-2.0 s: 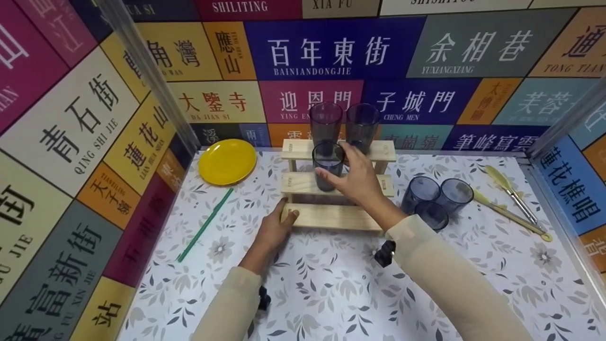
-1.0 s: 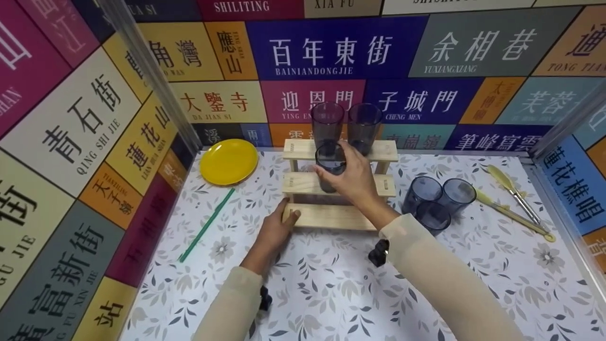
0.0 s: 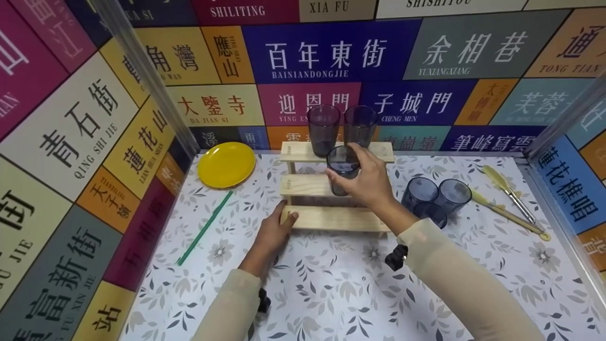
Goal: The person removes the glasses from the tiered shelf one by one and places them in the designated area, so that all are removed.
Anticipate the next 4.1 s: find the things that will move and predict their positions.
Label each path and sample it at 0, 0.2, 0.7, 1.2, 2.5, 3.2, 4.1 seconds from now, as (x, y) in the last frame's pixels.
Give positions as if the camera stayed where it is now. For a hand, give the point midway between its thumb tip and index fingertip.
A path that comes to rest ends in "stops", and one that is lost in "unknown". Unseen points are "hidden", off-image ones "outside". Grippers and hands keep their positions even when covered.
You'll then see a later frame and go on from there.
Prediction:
translucent dark blue glass: (342, 170) (346, 170) (359, 170) (373, 173) (430, 184) (458, 192) (476, 200)
right hand: (342, 155) (347, 154) (358, 154) (374, 156) (434, 166) (463, 174) (479, 179)

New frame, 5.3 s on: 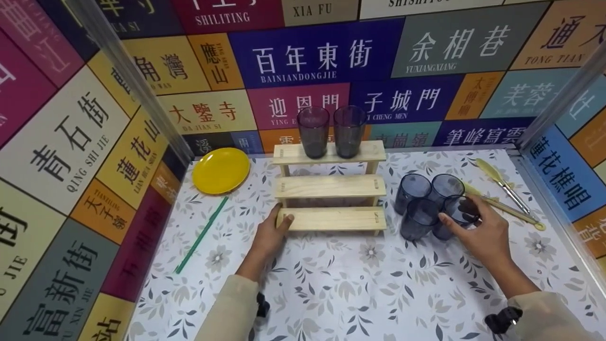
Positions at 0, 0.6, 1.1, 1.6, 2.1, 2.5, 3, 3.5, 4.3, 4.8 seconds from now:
right hand: (457, 200) (458, 203) (457, 205) (457, 207) (454, 208) (455, 208) (459, 202) (458, 186) (403, 147) (374, 132)

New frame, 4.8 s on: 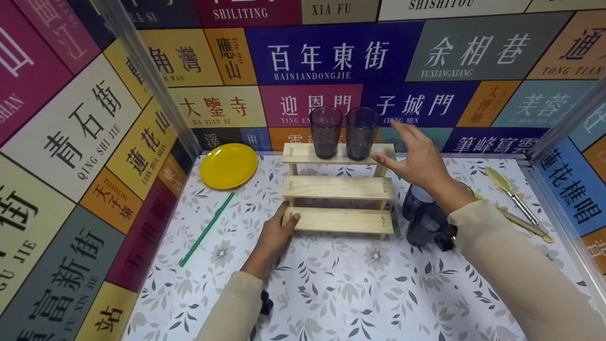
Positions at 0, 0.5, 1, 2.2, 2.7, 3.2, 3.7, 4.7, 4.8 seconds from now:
translucent dark blue glass: (361, 134) (361, 134) (359, 132) (360, 133) (362, 133) (369, 135) (382, 139) (410, 157) (413, 159)
right hand: (387, 135) (371, 119) (365, 112) (363, 115) (364, 117) (372, 116) (383, 120) (415, 139) (418, 140)

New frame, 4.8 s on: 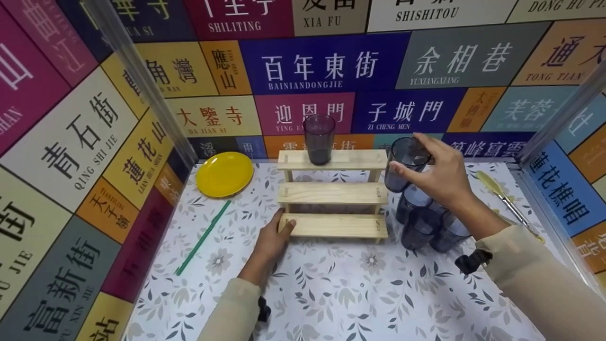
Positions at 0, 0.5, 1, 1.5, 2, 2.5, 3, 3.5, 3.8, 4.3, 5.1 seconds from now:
translucent dark blue glass: (404, 164) (415, 176) (421, 192) (425, 203) (426, 214) (425, 222) (425, 230) (429, 237) (430, 240) (430, 246) (434, 257)
right hand: (408, 146) (417, 160) (424, 174) (425, 187) (426, 199) (426, 209) (425, 218) (429, 225) (431, 229) (431, 237) (435, 246)

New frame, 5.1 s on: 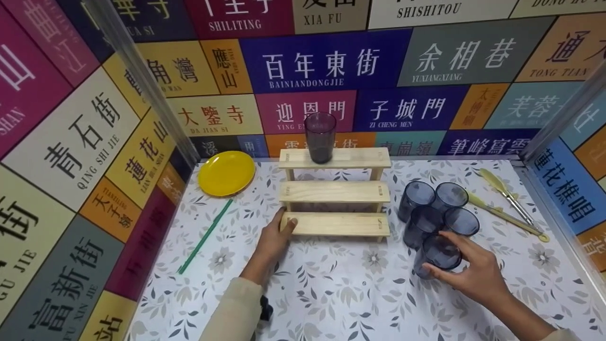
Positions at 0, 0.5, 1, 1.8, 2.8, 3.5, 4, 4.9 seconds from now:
translucent dark blue glass: (437, 256) (429, 260) (430, 257) (428, 255) (401, 254) stops
right hand: (437, 245) (433, 247) (434, 246) (433, 244) (431, 200) (400, 164) (369, 146) (326, 123)

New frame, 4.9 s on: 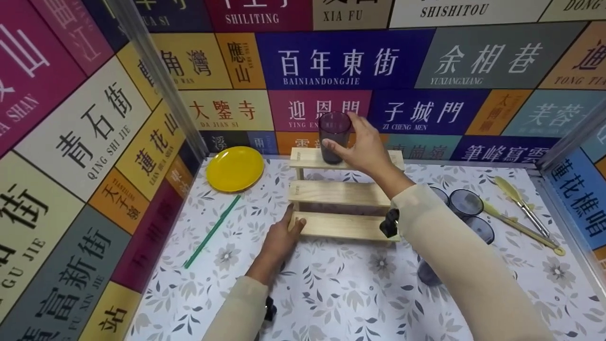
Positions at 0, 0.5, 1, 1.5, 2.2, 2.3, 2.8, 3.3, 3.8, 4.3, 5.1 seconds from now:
translucent dark purplish glass: (334, 137) (334, 137) (334, 138) (335, 139) (344, 141) (347, 142) (364, 141) (385, 147) (409, 156) (431, 168) (467, 197)
right hand: (341, 123) (337, 121) (336, 122) (335, 125) (343, 126) (346, 126) (365, 123) (388, 130) (413, 140) (434, 155) (469, 184)

